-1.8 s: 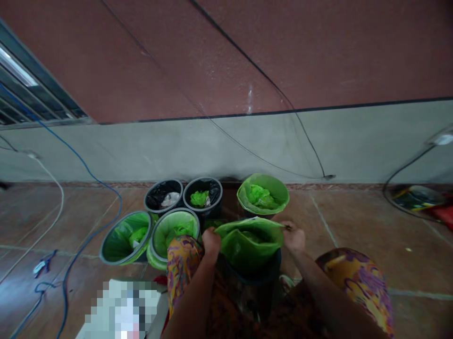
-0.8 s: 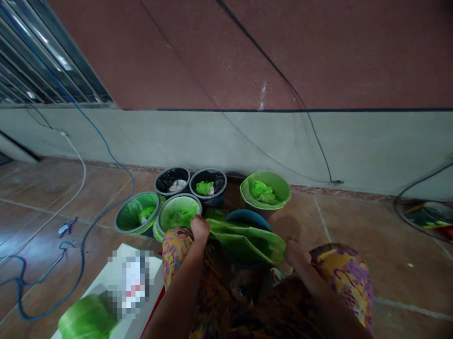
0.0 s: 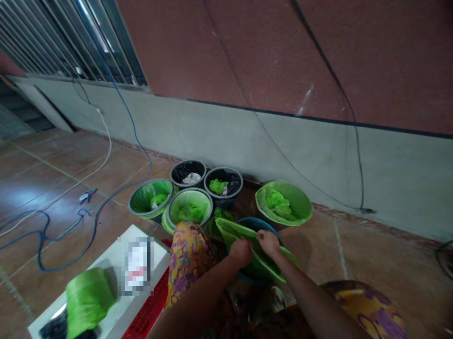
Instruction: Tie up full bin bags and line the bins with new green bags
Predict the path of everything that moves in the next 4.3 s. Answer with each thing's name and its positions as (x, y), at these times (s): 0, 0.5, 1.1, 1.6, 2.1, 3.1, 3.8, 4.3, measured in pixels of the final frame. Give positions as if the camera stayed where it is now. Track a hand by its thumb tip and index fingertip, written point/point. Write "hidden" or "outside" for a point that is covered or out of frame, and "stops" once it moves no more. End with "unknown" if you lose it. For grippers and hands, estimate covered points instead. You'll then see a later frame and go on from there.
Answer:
filled green drawstring bin bag: (256, 256) (263, 255) (256, 261) (256, 263) (253, 267) (254, 258) stops
left hand: (249, 254)/(252, 254) (253, 242)/(256, 244) (255, 228)/(257, 234) (258, 227)/(262, 229) (258, 232)/(262, 224) (252, 240)/(251, 246) (262, 255)/(259, 262) (257, 247)/(256, 252)

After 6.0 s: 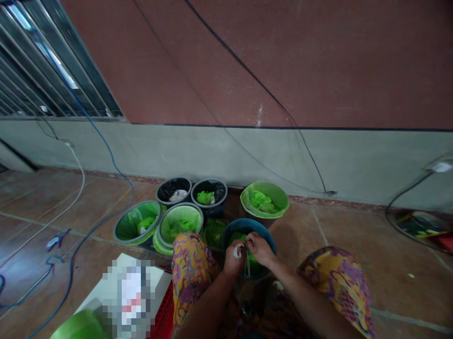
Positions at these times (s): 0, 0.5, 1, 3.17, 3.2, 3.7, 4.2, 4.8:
left hand: (244, 248)/(247, 253) (245, 250)/(246, 254) (243, 252)/(247, 253) (243, 238)/(243, 248) (244, 239)/(243, 249) (251, 252)/(251, 252) (246, 242)/(245, 251) (252, 246)/(250, 254)
right hand: (250, 244)/(246, 244) (253, 237)/(251, 240) (248, 249)/(250, 249) (247, 241)/(249, 244) (246, 241)/(248, 244) (238, 248)/(242, 249) (252, 235)/(256, 237) (245, 233)/(246, 227)

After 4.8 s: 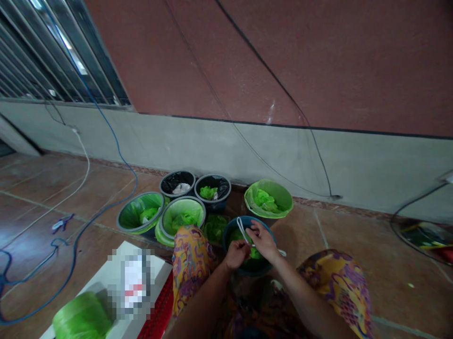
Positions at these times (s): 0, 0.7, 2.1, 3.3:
left hand: (254, 243)/(251, 251) (248, 248)/(250, 247) (247, 247)/(248, 235) (246, 244)/(247, 247)

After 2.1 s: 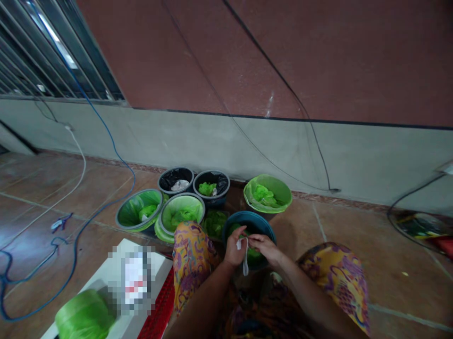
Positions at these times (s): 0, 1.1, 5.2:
filled green drawstring bin bag: (251, 250) (249, 248) (233, 183)
left hand: (247, 241)/(248, 230) (246, 238)/(246, 242) (230, 201)/(230, 197)
right hand: (247, 241)/(248, 245) (255, 236)/(250, 237) (231, 197)/(229, 195)

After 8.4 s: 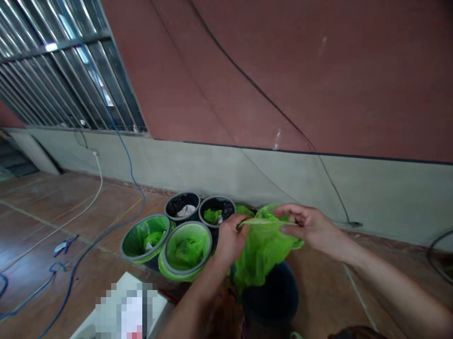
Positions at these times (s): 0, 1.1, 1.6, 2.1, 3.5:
empty green bin bag: (263, 247) (287, 268) (294, 277) (263, 272) (265, 322)
left hand: (247, 225)/(254, 222) (197, 251)/(195, 248) (187, 261)/(194, 251) (214, 269)/(216, 264) (198, 278)/(204, 265)
right hand: (277, 228)/(272, 217) (417, 286)/(399, 270) (425, 318)/(407, 300) (301, 316)/(297, 286) (333, 313)/(324, 293)

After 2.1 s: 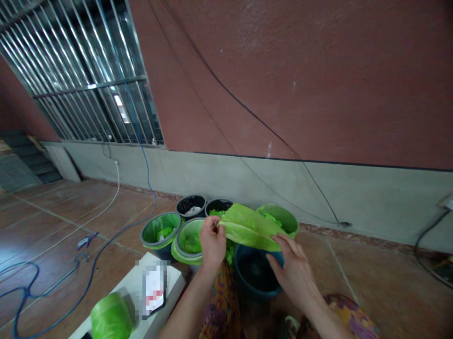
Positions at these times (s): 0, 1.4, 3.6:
empty green bin bag: (251, 228) (252, 257) (271, 266)
left hand: (220, 226)/(221, 224) (209, 237)/(213, 229) (236, 248)/(247, 242)
right hand: (274, 253)/(273, 237) (291, 246)/(289, 239) (311, 257)/(303, 253)

